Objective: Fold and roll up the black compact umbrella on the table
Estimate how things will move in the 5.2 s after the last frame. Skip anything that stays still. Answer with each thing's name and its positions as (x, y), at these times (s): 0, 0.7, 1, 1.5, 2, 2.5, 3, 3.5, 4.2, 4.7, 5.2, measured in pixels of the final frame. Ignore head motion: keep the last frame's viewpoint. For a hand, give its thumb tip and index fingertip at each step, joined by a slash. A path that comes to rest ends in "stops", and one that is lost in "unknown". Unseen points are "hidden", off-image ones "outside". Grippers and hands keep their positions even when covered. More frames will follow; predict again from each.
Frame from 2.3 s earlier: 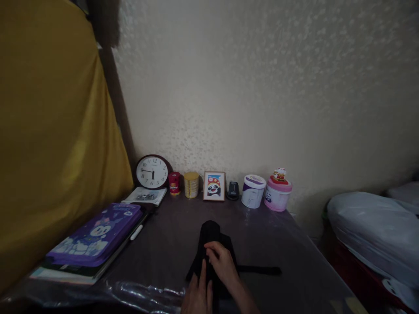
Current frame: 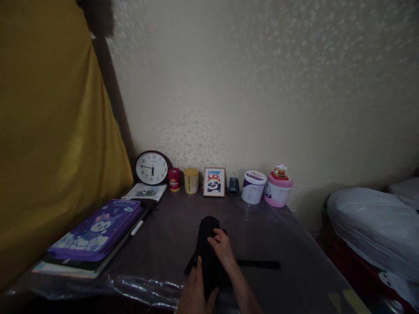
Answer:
black compact umbrella: (209, 253) (210, 252) (209, 252) (209, 252) (210, 253) (207, 252) (201, 252) stops
left hand: (209, 290)/(198, 259) (204, 290)/(202, 255) (204, 287)/(199, 258) (206, 285)/(197, 259) (206, 285)/(196, 259) (204, 283)/(193, 261) (201, 282)/(188, 262) (201, 284)/(189, 265) (200, 282)/(195, 257) (203, 285)/(197, 256) (195, 298)/(191, 258)
right hand: (210, 238)/(211, 231) (209, 251)/(204, 238) (211, 246)/(206, 234) (231, 236)/(227, 237) (226, 245)/(221, 242) (217, 248)/(214, 239) (209, 246)/(206, 235) (199, 239)/(195, 230) (206, 222)/(203, 217) (214, 236)/(213, 234) (203, 239)/(208, 234)

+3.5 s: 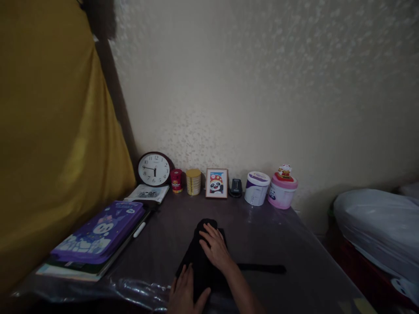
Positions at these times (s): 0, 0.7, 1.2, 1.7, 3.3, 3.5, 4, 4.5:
black compact umbrella: (202, 255) (204, 256) (204, 255) (205, 256) (219, 263) stops
left hand: (204, 289)/(192, 269) (203, 287)/(198, 260) (206, 290)/(200, 260) (198, 304)/(193, 261) (218, 292)/(206, 269) (216, 296)/(203, 270) (213, 298)/(203, 268) (216, 302)/(203, 269)
right hand: (202, 242)/(198, 233) (208, 225)/(205, 219) (217, 239)/(216, 237) (206, 242)/(211, 237) unknown

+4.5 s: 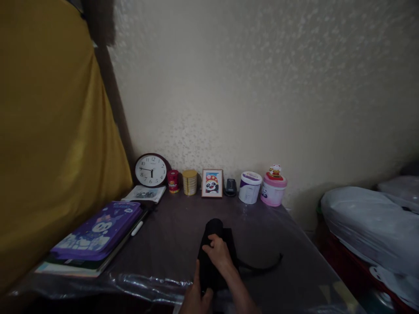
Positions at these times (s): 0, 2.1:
right hand: (206, 246)/(206, 237) (236, 253)/(235, 245)

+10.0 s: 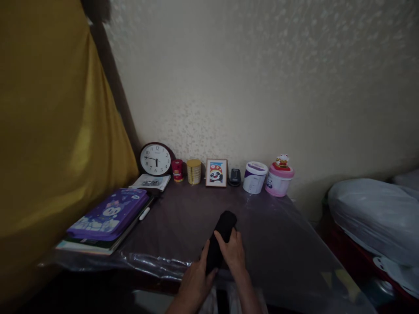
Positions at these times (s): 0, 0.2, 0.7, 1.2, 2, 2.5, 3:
left hand: (213, 270)/(208, 241) (213, 270)/(206, 241) (210, 272)/(206, 241) (209, 273)/(207, 244) (203, 278)/(209, 246) stops

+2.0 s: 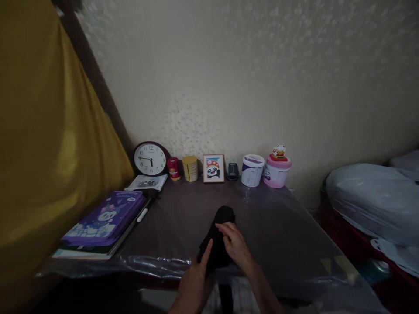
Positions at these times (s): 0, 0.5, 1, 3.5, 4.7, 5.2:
black compact umbrella: (217, 239) (217, 239) (217, 239) (216, 227) hidden (230, 244)
left hand: (205, 274)/(209, 242) (206, 271)/(199, 238) (204, 272)/(205, 243) (197, 262)/(193, 280) unknown
right hand: (227, 234)/(215, 226) (251, 232)/(246, 229) (250, 234)/(245, 231) unknown

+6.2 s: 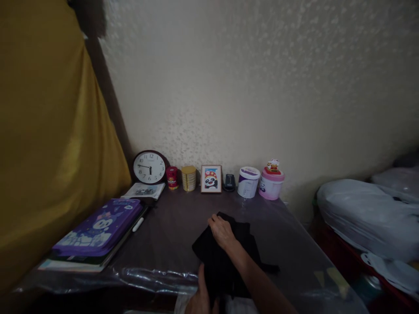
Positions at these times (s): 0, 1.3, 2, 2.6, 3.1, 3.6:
left hand: (212, 299)/(199, 265) (213, 299)/(210, 266) (214, 284)/(205, 256) (214, 285)/(205, 255) (214, 287)/(207, 257) (216, 280)/(217, 262)
right hand: (214, 225)/(209, 226) (213, 230)/(212, 230) (252, 241)/(252, 238) (237, 236)/(236, 230) (204, 235)/(207, 225) (201, 236)/(203, 228)

